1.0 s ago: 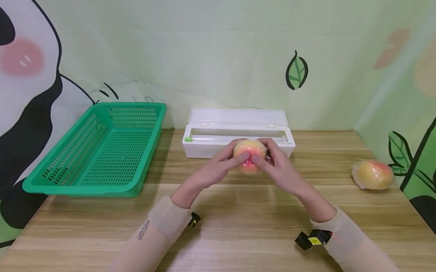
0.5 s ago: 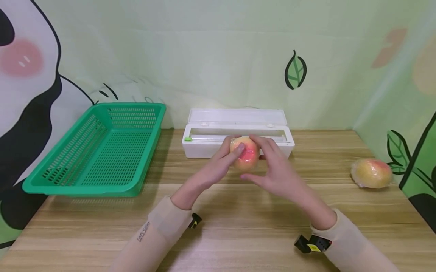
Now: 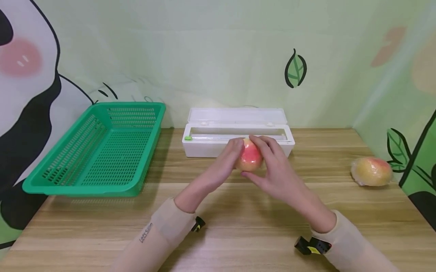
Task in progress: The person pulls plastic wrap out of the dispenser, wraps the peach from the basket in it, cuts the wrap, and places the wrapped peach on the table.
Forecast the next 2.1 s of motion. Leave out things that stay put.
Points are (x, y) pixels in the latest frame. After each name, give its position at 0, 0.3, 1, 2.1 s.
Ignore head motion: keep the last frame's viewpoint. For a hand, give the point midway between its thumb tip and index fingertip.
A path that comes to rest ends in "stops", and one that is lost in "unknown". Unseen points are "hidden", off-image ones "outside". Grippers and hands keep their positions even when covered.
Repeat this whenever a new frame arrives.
plastic-wrapped peach: (249, 155) (248, 158) (272, 172) (375, 199)
left hand: (241, 140) (239, 140) (238, 157) (207, 166)
right hand: (241, 155) (240, 158) (263, 168) (362, 188)

